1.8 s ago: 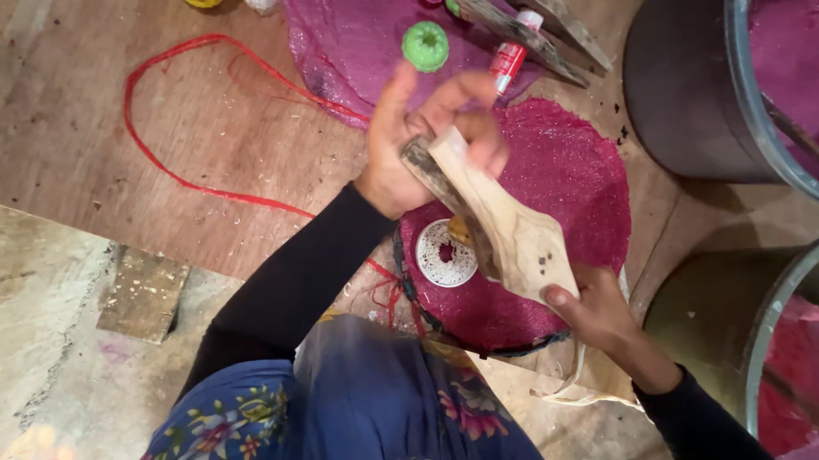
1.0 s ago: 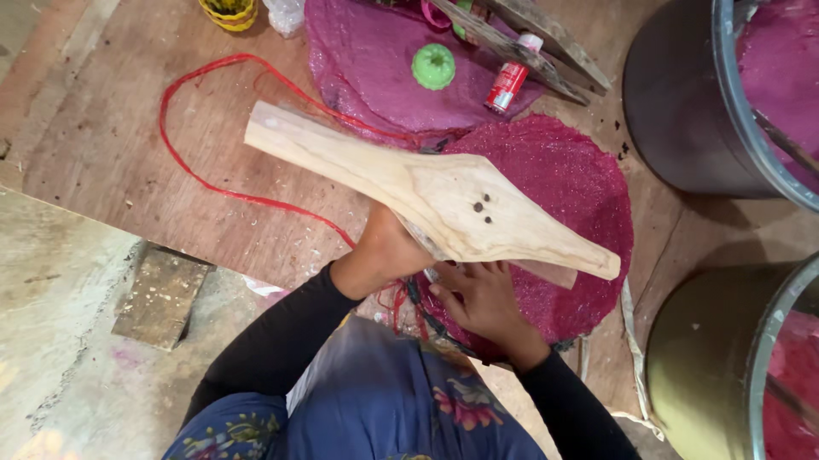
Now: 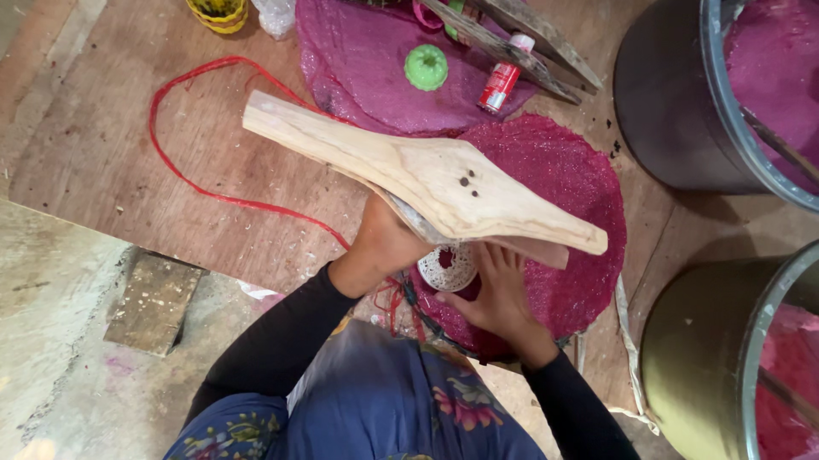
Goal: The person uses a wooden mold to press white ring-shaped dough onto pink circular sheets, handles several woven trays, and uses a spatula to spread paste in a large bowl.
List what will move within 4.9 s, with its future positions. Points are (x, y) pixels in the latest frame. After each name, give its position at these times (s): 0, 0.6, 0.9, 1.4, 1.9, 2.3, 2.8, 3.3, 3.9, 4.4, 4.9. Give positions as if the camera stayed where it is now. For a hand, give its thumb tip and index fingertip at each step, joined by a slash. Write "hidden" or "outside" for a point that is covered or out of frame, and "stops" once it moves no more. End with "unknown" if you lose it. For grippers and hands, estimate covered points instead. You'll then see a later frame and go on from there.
wooden press plunger with pale handle: (442, 185) (418, 173) (474, 215) (703, 301) (683, 293) (590, 243) (669, 292) (743, 394) outside (592, 125) (554, 106)
wooden press mold with brass barrel: (420, 225) (401, 214) (441, 240) (619, 291) (607, 290) (542, 242) (580, 276) (521, 306) (536, 269) (480, 310) (507, 270)
thin white plastic ring: (448, 264) (511, 295) (500, 297) stops
woven tray lined with pink sheet: (525, 230) (525, 230) (525, 230) (511, 237) (496, 233) (510, 227) stops
wooden-handled spatula: (776, 143) (776, 143) (776, 143) (776, 143) (776, 143) (776, 143) (776, 143) (776, 143) (776, 143) (776, 143) (795, 128)
left hand: (458, 227)/(450, 182) (448, 222)/(433, 177) (473, 253)/(474, 214) (444, 343)/(453, 322) (397, 309)/(413, 300) (522, 307)/(530, 225) (574, 259)/(582, 240) (492, 317)/(494, 291) (529, 316)/(546, 285) (533, 247)/(545, 221) (536, 241)/(562, 191)
right hand: (437, 296)/(470, 235) (482, 326)/(538, 259) (552, 321)/(577, 269) (590, 357)/(571, 330) (594, 355)/(579, 328) (577, 329)/(568, 299) outside/(792, 110) (675, 368)/(739, 355) (679, 253)/(688, 242) (701, 110)/(712, 94) (782, 139)/(778, 124)

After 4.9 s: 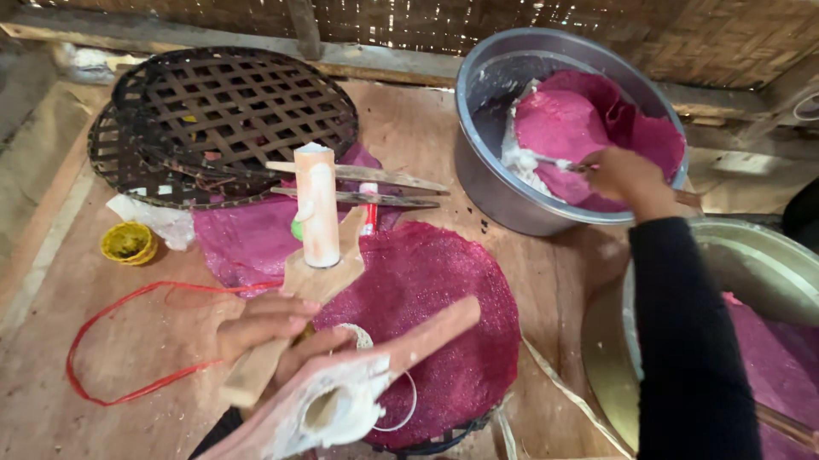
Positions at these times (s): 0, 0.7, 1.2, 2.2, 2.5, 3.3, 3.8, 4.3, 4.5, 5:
wooden press plunger with pale handle: (320, 268) (341, 237) (288, 210) (388, 419) (471, 376) (504, 409) (446, 390) (423, 370) (421, 381) (425, 381)
wooden press mold with brass barrel: (326, 406) (409, 309) (369, 260) (214, 345) (266, 289) (414, 433) (381, 420) (382, 411) (381, 417) (390, 411)
wooden-handled spatula: (589, 170) (517, 314) (548, 355) (558, 204) stops
left hand: (361, 365)/(340, 329) (413, 268)/(387, 272) (366, 220)/(326, 226) (306, 343)/(313, 296) (323, 317)/(325, 282) outside/(407, 434) outside/(411, 404) (201, 344)/(314, 287) (243, 355)/(314, 339) (266, 342)/(307, 363)
right hand: (588, 179)/(582, 168) (539, 337)/(515, 293) (546, 359)/(544, 336) (441, 292)/(381, 347) (507, 357)/(421, 354) outside/(513, 364) outside/(478, 391) (512, 389)/(484, 407) (500, 381)/(474, 397) (499, 383)/(483, 390)

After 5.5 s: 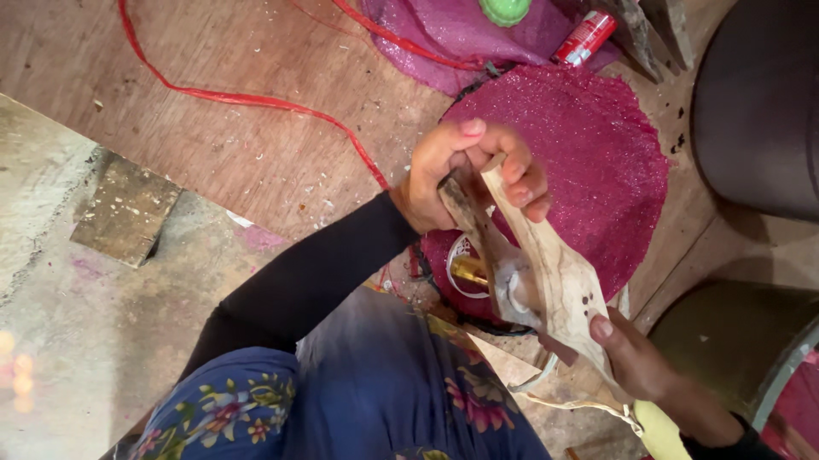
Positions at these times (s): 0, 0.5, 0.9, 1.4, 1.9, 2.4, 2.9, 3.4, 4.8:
wooden press plunger with pale handle: (566, 284) (584, 294) (563, 272) (567, 277) (620, 256) (523, 177) (473, 153) (407, 79) (614, 270)
wooden press mold with brass barrel: (505, 279) (536, 292) (513, 266) (523, 271) (554, 250) (471, 207) (433, 194) (405, 164) (554, 271)
thin white plastic ring: (477, 264) (477, 264) (477, 264) (477, 264) (477, 264) (520, 271) (507, 246) stops
woven tray lined with pink sheet: (550, 198) (550, 198) (550, 198) (550, 198) (550, 198) (550, 198) (550, 198) (545, 236) (567, 238)
left hand: (479, 125)/(498, 186) (510, 146)/(519, 194) (492, 114)/(498, 176) (498, 117)/(522, 172) (549, 280)/(561, 243) (521, 235)/(525, 181) (488, 218)/(483, 163) (467, 152)/(444, 67) (547, 38)/(607, 128)
right hand: (601, 318)/(559, 313) (618, 335)/(591, 360) (586, 312)/(585, 332) (597, 317)/(589, 348) (592, 331)/(549, 300) (499, 296)/(524, 236) (633, 256)/(669, 241) (658, 288)/(641, 265) (625, 346)/(578, 325)

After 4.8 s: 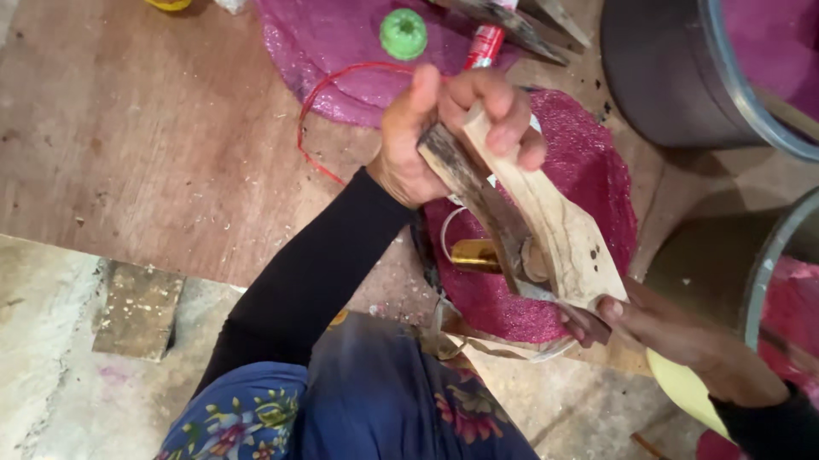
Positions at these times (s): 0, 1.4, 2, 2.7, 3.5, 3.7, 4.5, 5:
wooden press plunger with pale handle: (563, 236) (532, 227) (527, 246) (554, 213) (479, 180) (473, 174) (437, 161) (571, 304)
wooden press mold with brass barrel: (512, 253) (490, 230) (488, 250) (500, 219) (445, 215) (442, 209) (421, 208) (551, 268)
thin white plastic ring: (470, 236) (470, 236) (470, 236) (470, 236) (470, 236) (482, 244) (532, 297) (539, 305)
left hand: (421, 60)/(495, 119) (431, 93)/(429, 139) (428, 121)/(428, 162) (547, 260)/(562, 211) (497, 229)/(493, 178) (498, 226)/(492, 177) (478, 213)/(466, 166) (676, 346)/(738, 352)
right hand: (605, 304)/(565, 296) (552, 274)/(580, 284) (549, 292)/(571, 294) (560, 286)/(548, 264) (496, 273)/(491, 243) (476, 276)/(509, 220) (500, 325)/(572, 268) (783, 287)/(711, 280)

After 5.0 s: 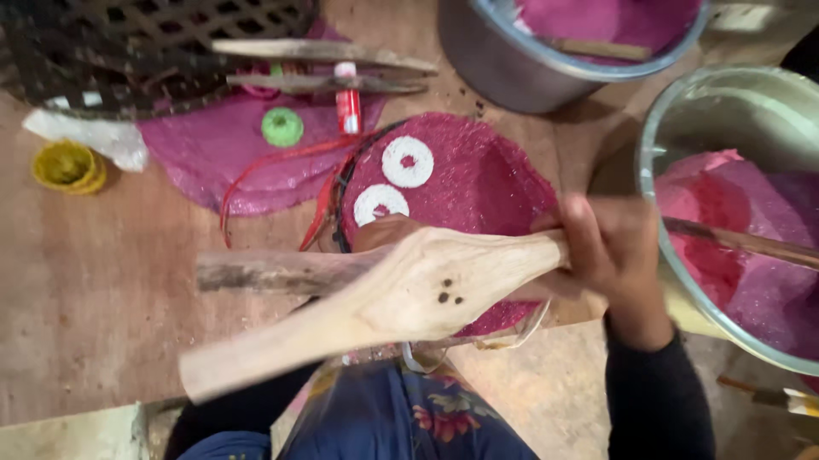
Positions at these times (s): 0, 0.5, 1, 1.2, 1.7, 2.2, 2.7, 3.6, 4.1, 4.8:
wooden press plunger with pale handle: (422, 287) (531, 266) (700, 191) (479, 126) (314, 103) (319, 136) (309, 151) (265, 184) (290, 166) (294, 176)
wooden press mold with brass barrel: (358, 268) (426, 339) (392, 311) (354, 288) (304, 276) (402, 218) (399, 213) (356, 235) (377, 226) (388, 225)
thin white plastic ring: (452, 285) (441, 272) stops
wooden-handled spatula: (586, 49) (586, 49) (586, 49) (589, 50) (598, 54) (534, 23) outside (560, 51) (529, 22) outside
left hand: (490, 284)/(521, 267) (398, 289)/(406, 261) (408, 352)/(426, 285) (426, 303)/(434, 237) (308, 215)/(267, 167) (339, 202)/(301, 189) (341, 210)/(334, 197) (306, 241)/(300, 230) (326, 220)/(300, 219) (331, 227)/(314, 220)
right hand: (576, 198)/(547, 216) (495, 248)/(540, 189) (625, 138)/(624, 127) (614, 48)/(583, 44) (621, 52)/(616, 33) (526, 33)/(529, 18) (508, 6)/(511, 3) (556, 56)/(544, 61) (518, 29)/(514, 34) outside

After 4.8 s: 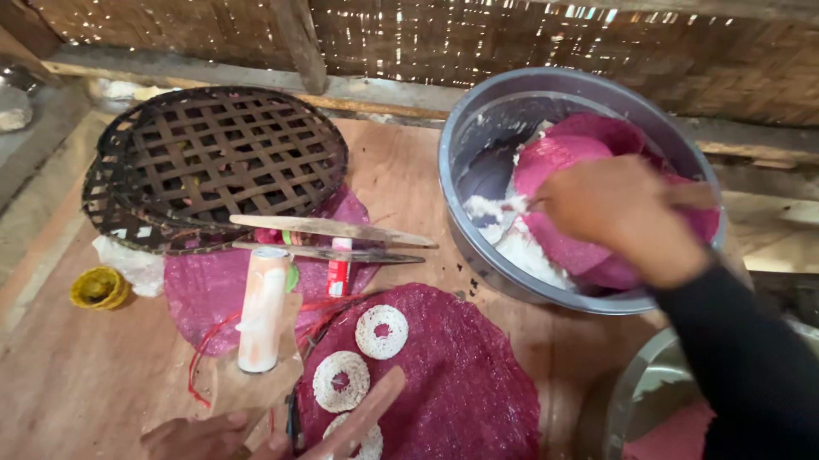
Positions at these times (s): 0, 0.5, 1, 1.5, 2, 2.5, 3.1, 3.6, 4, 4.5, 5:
wooden press plunger with pale handle: (256, 371) (241, 386) (235, 406) (219, 428) (295, 331) (322, 333) (277, 311) (264, 302) (256, 311) (223, 312) (196, 318)
wooden press mold with brass barrel: (335, 441) outside outside outside (347, 400) (370, 409) (327, 363) (337, 380) (323, 377) (297, 375) (281, 369)
wooden-handled spatula: (544, 202) (514, 210) (548, 206) (530, 226) (602, 215) (531, 235) (567, 332) outside outside outside (398, 456)
left hand: (278, 429)/(254, 429) (270, 457)/(257, 456) outside/(260, 456) outside (348, 358)/(302, 345) (367, 357)/(324, 351) (354, 354)/(312, 325) (340, 356)/(331, 343) (319, 332)/(281, 322) (295, 356)/(288, 348) (267, 323)/(243, 304)
right hand: (546, 220)/(549, 215) (497, 214)/(500, 213) (545, 211)/(556, 207) (518, 227)/(518, 222) (609, 219)/(606, 206) (521, 241)/(531, 238) (596, 346)/(584, 313) outside/(425, 451) outside outside (414, 458)/(420, 435)

